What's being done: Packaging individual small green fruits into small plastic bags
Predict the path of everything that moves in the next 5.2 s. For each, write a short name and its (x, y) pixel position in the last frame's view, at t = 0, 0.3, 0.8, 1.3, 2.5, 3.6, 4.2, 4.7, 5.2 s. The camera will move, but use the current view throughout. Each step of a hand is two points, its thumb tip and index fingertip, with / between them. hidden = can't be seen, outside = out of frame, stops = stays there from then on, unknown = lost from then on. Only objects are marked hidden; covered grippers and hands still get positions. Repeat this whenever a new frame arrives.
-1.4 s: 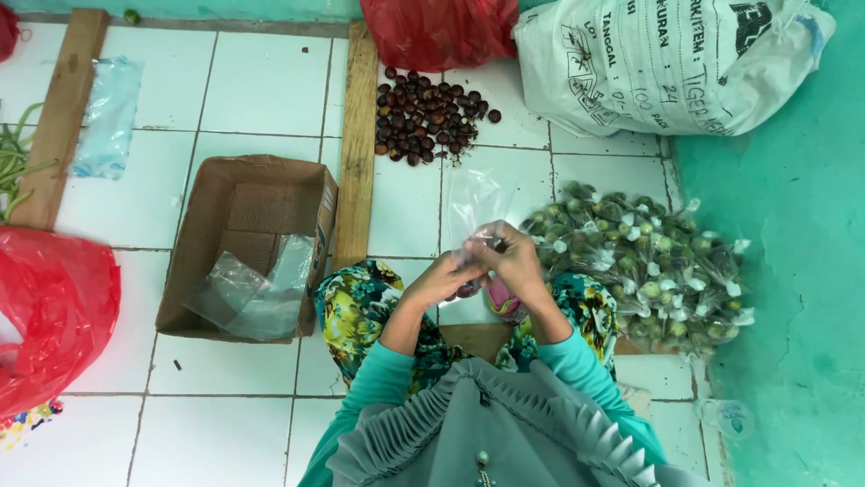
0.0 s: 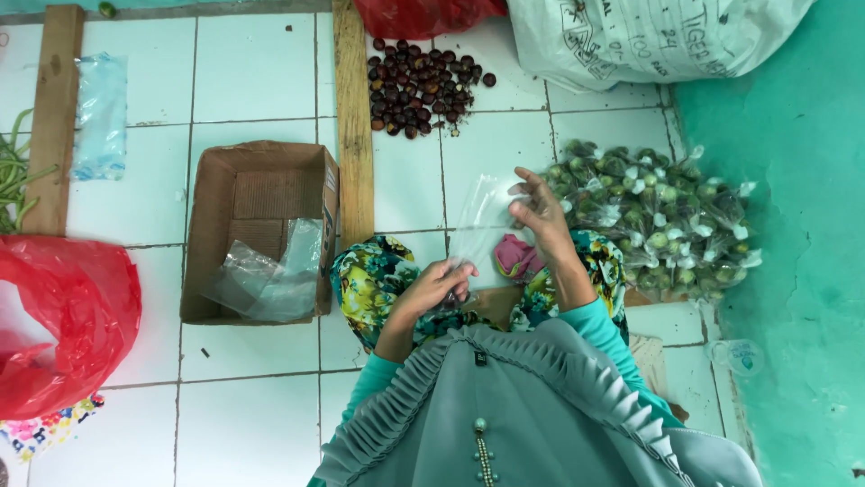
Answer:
small clear plastic bag of dark fruits: (466, 257) (483, 260) (474, 273) (479, 279) (469, 274) (474, 274) (467, 285) (460, 282) (454, 271)
left hand: (470, 266)/(473, 275) (482, 277)/(481, 284) (482, 274)/(481, 291) (485, 284)/(482, 300) (469, 270)/(478, 279) (472, 269)/(476, 285) (467, 274)/(464, 291) (463, 275)/(472, 263) (456, 257)/(460, 251)
right hand: (507, 205)/(517, 174) (496, 230)/(498, 234) (483, 266)/(484, 260) (484, 270)/(485, 263) (499, 238)/(504, 234) (480, 256)/(480, 254) (474, 281)/(460, 264) (474, 257)/(471, 258) (464, 260)/(460, 257)

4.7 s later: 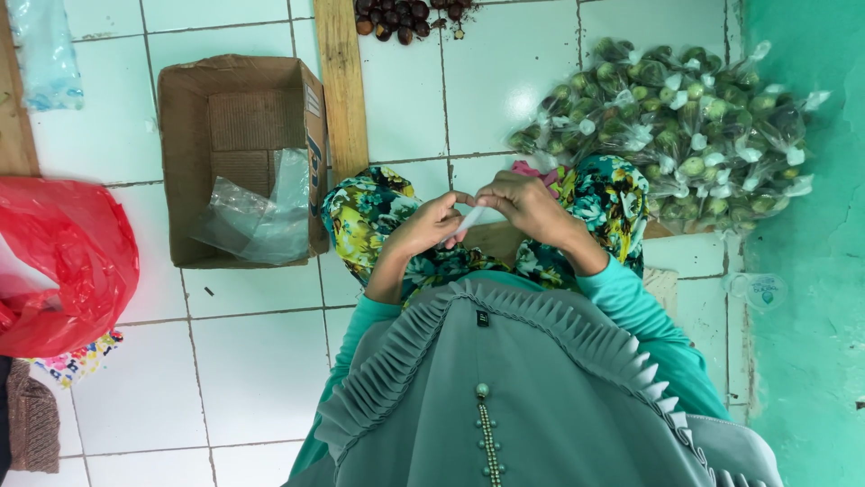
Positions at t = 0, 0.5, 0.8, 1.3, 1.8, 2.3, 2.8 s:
left hand: (465, 218)/(476, 202) (458, 197)/(463, 189) (457, 206)/(455, 202) (461, 215)/(451, 209) (453, 206)/(450, 209) (450, 210)/(451, 207) (465, 209)/(469, 201)
right hand: (478, 200)/(475, 201) (467, 199)/(464, 195) (461, 210)/(460, 195) (460, 211)/(459, 205) (459, 215)/(459, 188) (462, 216)/(462, 179) (473, 202)/(474, 195)

